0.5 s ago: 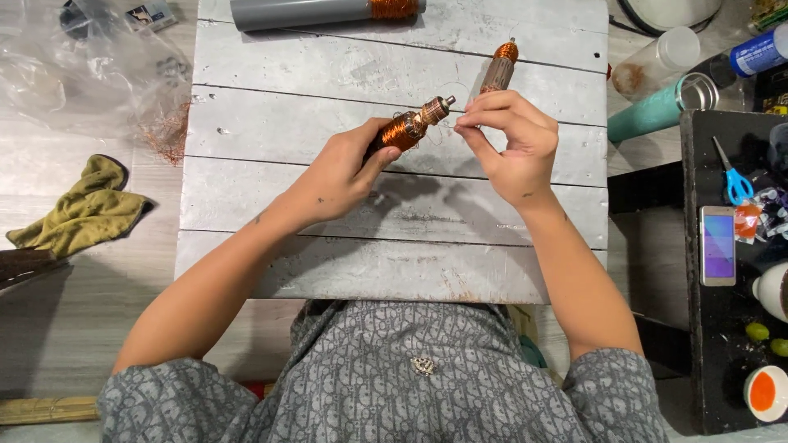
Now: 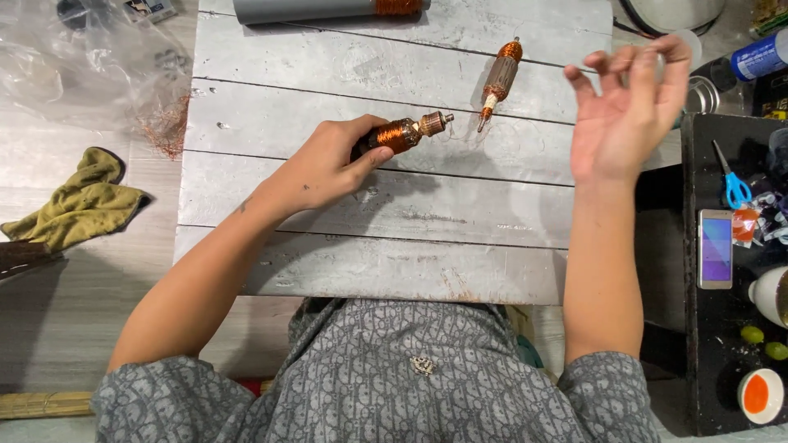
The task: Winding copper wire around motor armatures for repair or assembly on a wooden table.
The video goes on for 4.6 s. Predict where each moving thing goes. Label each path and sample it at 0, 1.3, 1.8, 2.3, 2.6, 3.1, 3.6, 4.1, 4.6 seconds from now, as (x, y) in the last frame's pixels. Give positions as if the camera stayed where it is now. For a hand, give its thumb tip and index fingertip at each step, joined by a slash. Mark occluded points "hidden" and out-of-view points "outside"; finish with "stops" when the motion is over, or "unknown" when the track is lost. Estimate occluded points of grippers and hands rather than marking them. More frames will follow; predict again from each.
thick copper-wound motor armature: (394, 137) (426, 117) (412, 83) (384, 7) (384, 39) (404, 86) (411, 112) (424, 149) (432, 214)
left hand: (387, 154)/(392, 141) (396, 108)/(461, 68) (388, 87)/(421, 41) (375, 37)/outside (379, 60)/outside (395, 100)/(391, 70) (402, 116)/(400, 100) (402, 140)/(417, 128) (412, 199)/(466, 192)
right hand: (643, 51)/(655, 45) (506, 106)/(449, 50) (505, 142)/(480, 138) (420, 184)/(408, 164) (450, 212)/(427, 199) (484, 214)/(468, 217) (567, 175)/(533, 185) (672, 67)/(645, 82) outside/(642, 20)

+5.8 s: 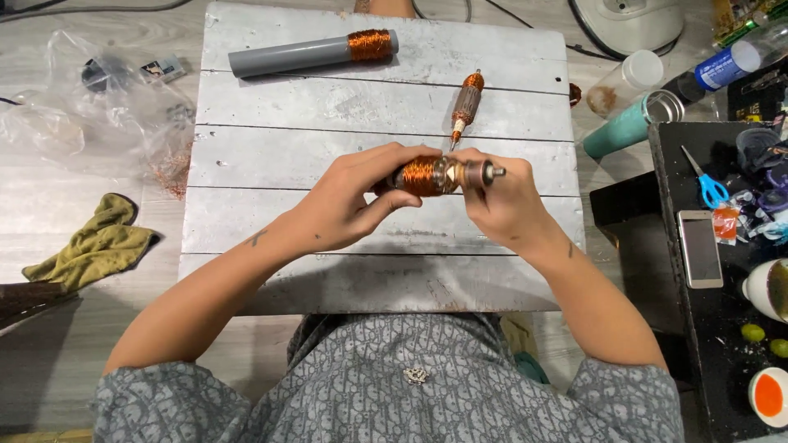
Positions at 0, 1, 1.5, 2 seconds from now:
thick copper-wound motor armature: (421, 176) (414, 213) (399, 167) (421, 194)
left hand: (420, 196)/(438, 152) (401, 215)/(399, 197) (383, 179)/(379, 158) (401, 190)/(406, 177)
right hand: (459, 162)/(439, 166) (465, 172)/(450, 164) (399, 227)/(390, 218) (425, 177)/(425, 177)

